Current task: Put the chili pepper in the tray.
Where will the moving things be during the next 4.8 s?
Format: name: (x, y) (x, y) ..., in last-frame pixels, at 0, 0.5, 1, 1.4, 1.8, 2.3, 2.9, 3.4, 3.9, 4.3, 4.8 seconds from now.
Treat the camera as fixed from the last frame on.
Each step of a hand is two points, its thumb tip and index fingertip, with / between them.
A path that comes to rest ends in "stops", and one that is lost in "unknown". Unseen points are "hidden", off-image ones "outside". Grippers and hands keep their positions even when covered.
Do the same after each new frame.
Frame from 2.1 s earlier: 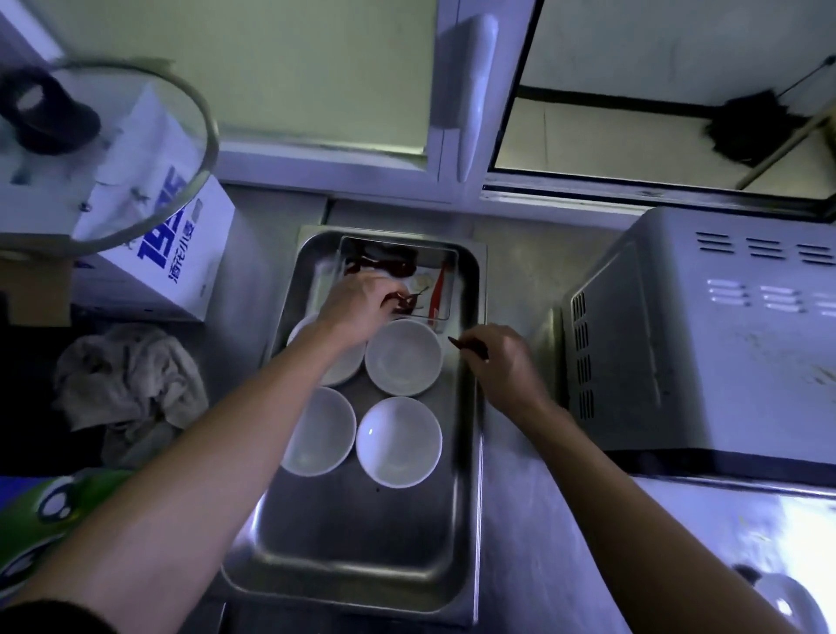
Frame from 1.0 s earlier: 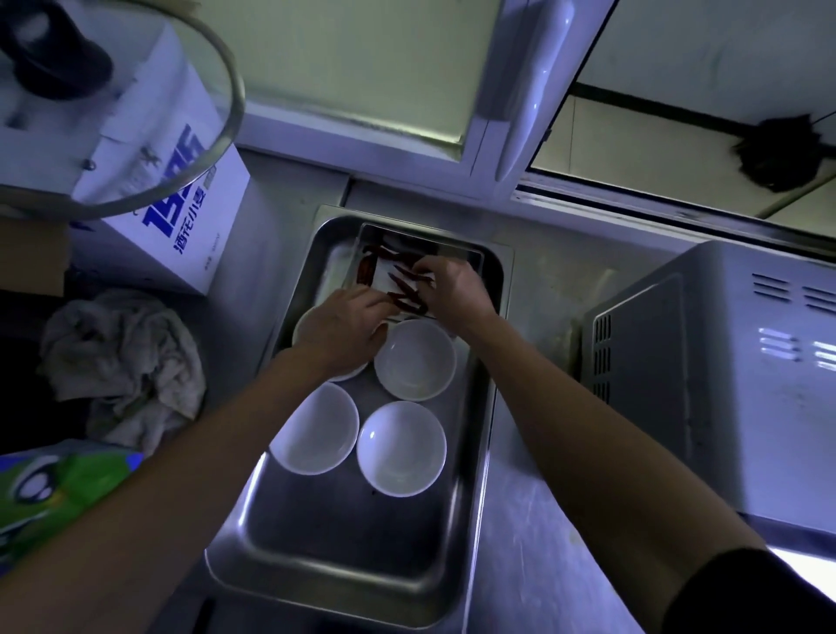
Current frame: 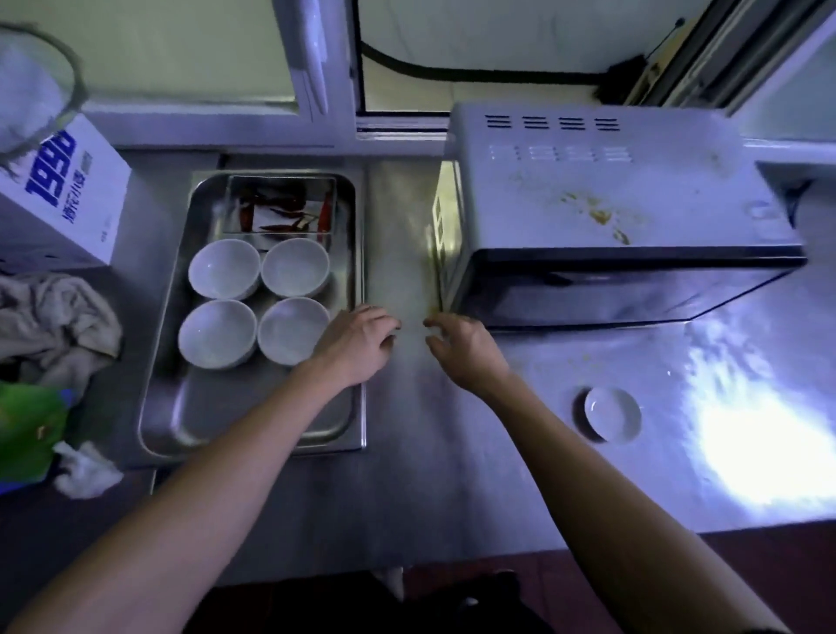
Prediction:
red dried chili pepper: hidden hidden (700, 252) (700, 252) (700, 252) (700, 252) (689, 252) (704, 288) (718, 375) (661, 532) (539, 609)
left hand: (388, 337)/(397, 327) (606, 430)/(606, 407) (769, 473)/(765, 451) (787, 406)/(785, 391) (768, 361)/(762, 349) (752, 342)/(742, 329) (745, 337)/(731, 323) (742, 353)/(729, 340) (710, 443)/(693, 425) (659, 625)/(625, 589) outside
right hand: (430, 338)/(427, 323) (679, 453)/(674, 426) outside outside (817, 378)/(805, 361) (773, 312)/(756, 296) (710, 267)/(693, 258) (720, 290)/(709, 289) (732, 380)/(729, 382) (687, 544)/(670, 537) (563, 615)/(542, 605)

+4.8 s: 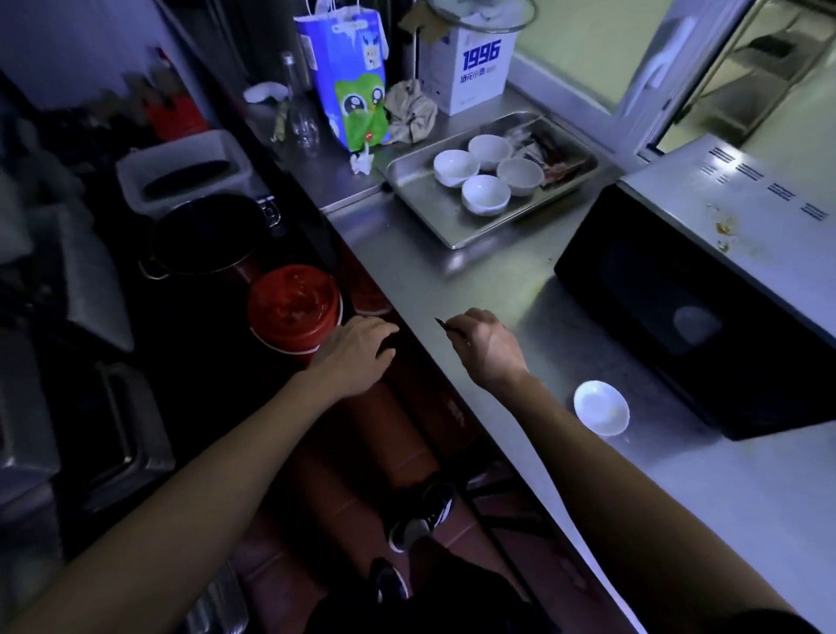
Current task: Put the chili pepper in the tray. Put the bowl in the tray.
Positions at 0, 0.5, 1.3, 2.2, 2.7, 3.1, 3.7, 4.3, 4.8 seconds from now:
red dried chili pepper: (445, 325) (494, 253) (512, 222) (543, 139) (538, 148) (538, 148) hidden hidden hidden
small shallow white bowl: (601, 408) (601, 408) (601, 408) (601, 408) (601, 408) (601, 408) (601, 408) (596, 398) (568, 354)
left hand: (392, 348)/(394, 323) (439, 256)/(442, 234) (478, 192)/(485, 184) (490, 144)/(497, 146) (491, 152)/(497, 155) (497, 167)/(500, 170) (537, 287)/(552, 285) (523, 349)/(536, 349) (505, 315)/(520, 316)
right hand: (452, 330)/(448, 328) (501, 255)/(499, 259) (517, 222)/(513, 224) (544, 136)/(542, 142) (543, 151)/(541, 156) (527, 189)/(529, 187) (565, 337)/(575, 330) (572, 397)/(615, 385) (544, 354)/(592, 347)

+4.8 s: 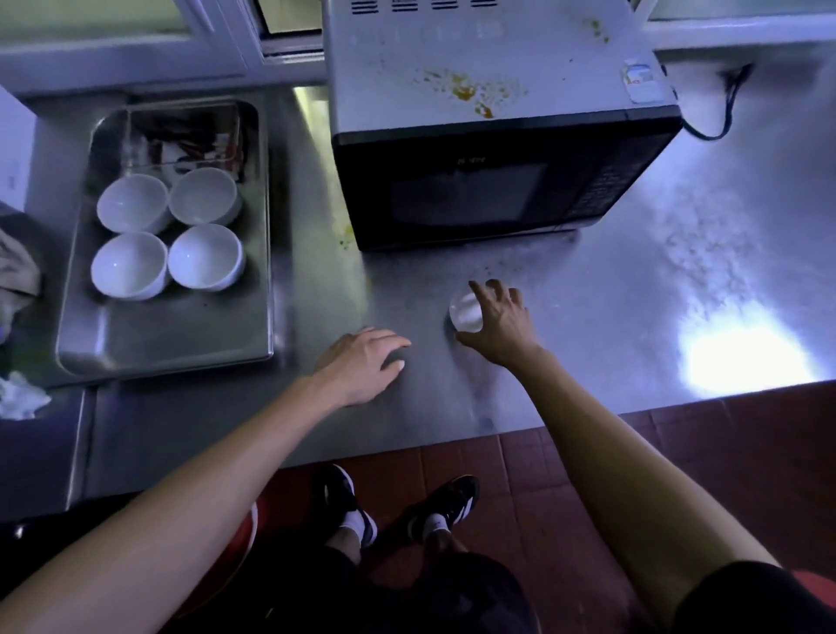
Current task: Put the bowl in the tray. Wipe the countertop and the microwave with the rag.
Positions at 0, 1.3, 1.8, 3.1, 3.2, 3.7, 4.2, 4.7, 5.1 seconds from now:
small shallow white bowl: (470, 311) (175, 331) (188, 327) stops
left hand: (403, 356)/(408, 336) (97, 367)/(107, 343) (182, 338)/(190, 314) (722, 367)/(725, 346) (737, 349)/(738, 330) (757, 299)/(758, 287) (835, 294)/(827, 282) outside outside
right hand: (457, 334)/(474, 282) (169, 359)/(165, 315) (230, 340)/(222, 303) (761, 424)/(785, 401) (779, 405)/(803, 383) (804, 339)/(830, 321) outside outside outside

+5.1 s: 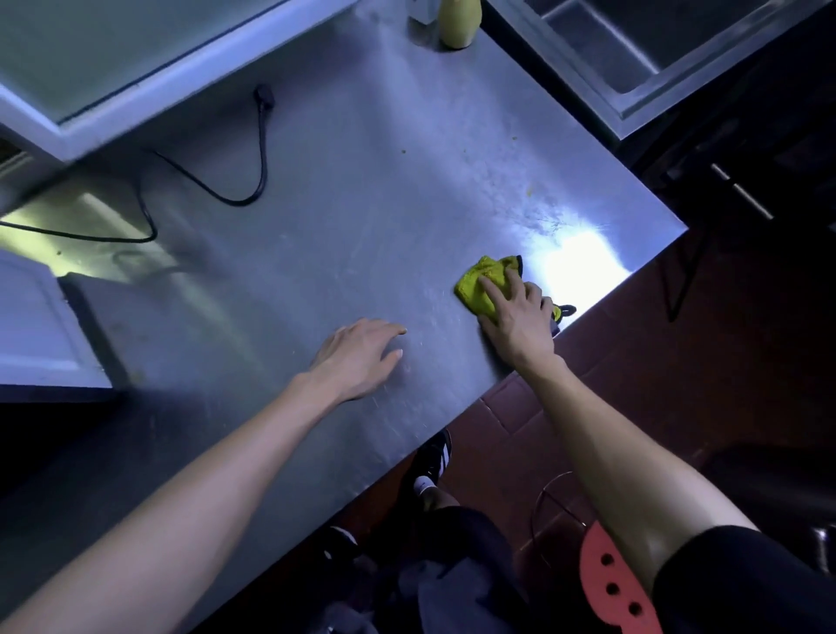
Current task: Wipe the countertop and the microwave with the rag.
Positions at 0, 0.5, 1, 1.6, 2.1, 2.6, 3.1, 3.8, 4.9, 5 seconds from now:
yellow and gray rag: (495, 286) (319, 334) outside outside outside outside outside outside outside outside
left hand: (396, 349)/(400, 328) (254, 413)/(257, 382) outside outside outside outside outside outside outside outside
right hand: (483, 317)/(486, 284) (326, 367)/(317, 341) outside outside outside outside outside outside outside outside

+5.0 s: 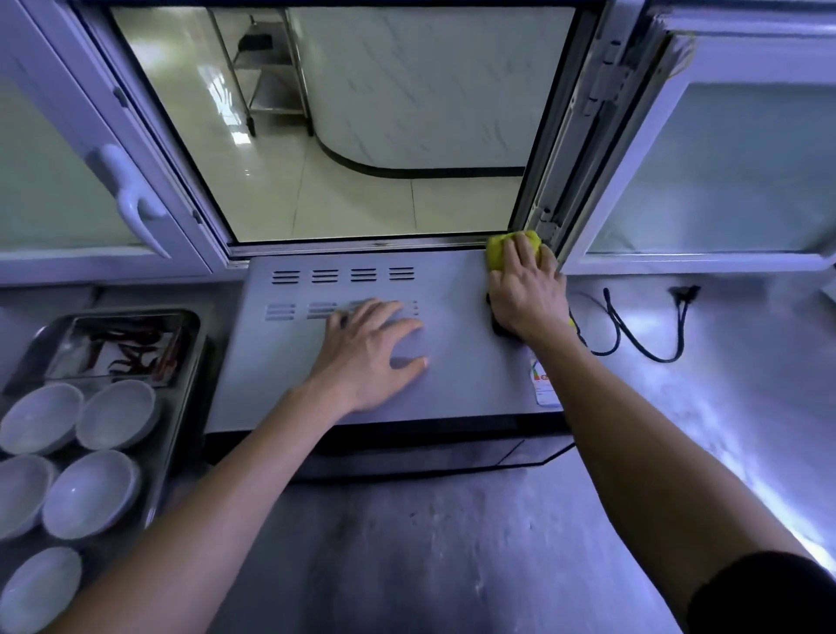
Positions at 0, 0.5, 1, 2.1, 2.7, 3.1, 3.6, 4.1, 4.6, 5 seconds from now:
yellow and gray rag: (515, 258) (471, 258) (290, 267) (484, 292) (530, 296) (462, 322) (265, 346) (306, 376) (515, 371) (544, 354)
left hand: (425, 359)/(417, 325) (398, 346)/(400, 323) (228, 394)/(243, 369) (404, 392)/(400, 371) (460, 377)/(451, 357) (366, 408)/(366, 385) (200, 445)/(203, 428) (230, 441)/(239, 416) (431, 404)/(419, 395) (453, 408)/(446, 388)
right hand: (497, 273)/(506, 250) (439, 259)/(444, 233) (248, 280)/(258, 247) (457, 300)/(463, 263) (503, 312)/(511, 276) (424, 332)/(440, 288) (222, 367)/(238, 316) (274, 399)/(285, 348) (490, 394)/(495, 352) (518, 374)/(525, 333)

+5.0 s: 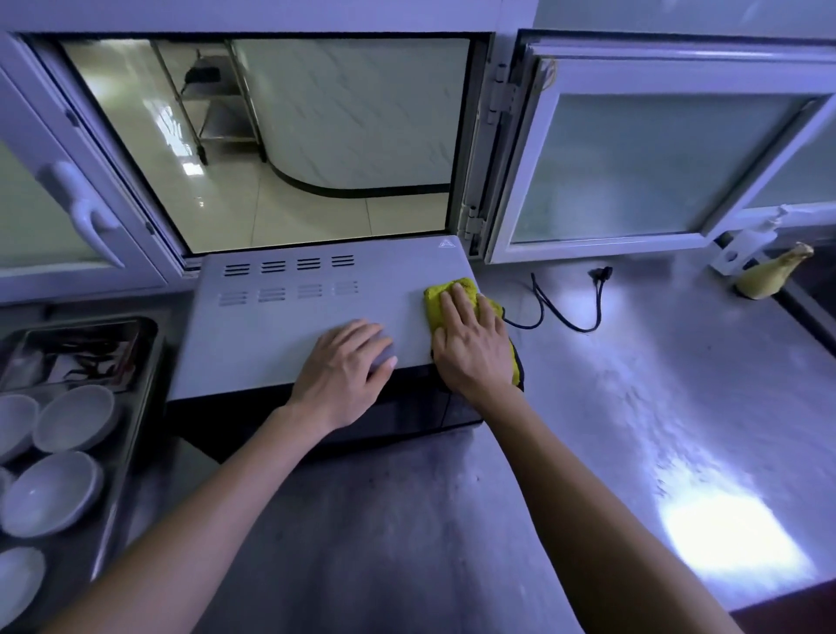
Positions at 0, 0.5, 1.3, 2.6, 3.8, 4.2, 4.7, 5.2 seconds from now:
yellow and gray rag: (462, 312) (333, 338) (202, 294) (444, 253) (373, 348) (494, 330) (499, 339) (473, 273)
left hand: (386, 359)/(383, 348) (249, 395)/(252, 380) (156, 387)/(167, 361) (360, 337)/(357, 328) (267, 378)/(280, 359) (421, 345)/(423, 327) (475, 287)/(470, 268) (469, 272)/(455, 243)
right hand: (442, 331)/(447, 298) (298, 363)/(311, 316) (178, 314)/(178, 279) (431, 270)/(435, 246) (352, 373)/(368, 335) (487, 346)/(498, 322) (499, 337)/(495, 312) (479, 275)/(473, 257)

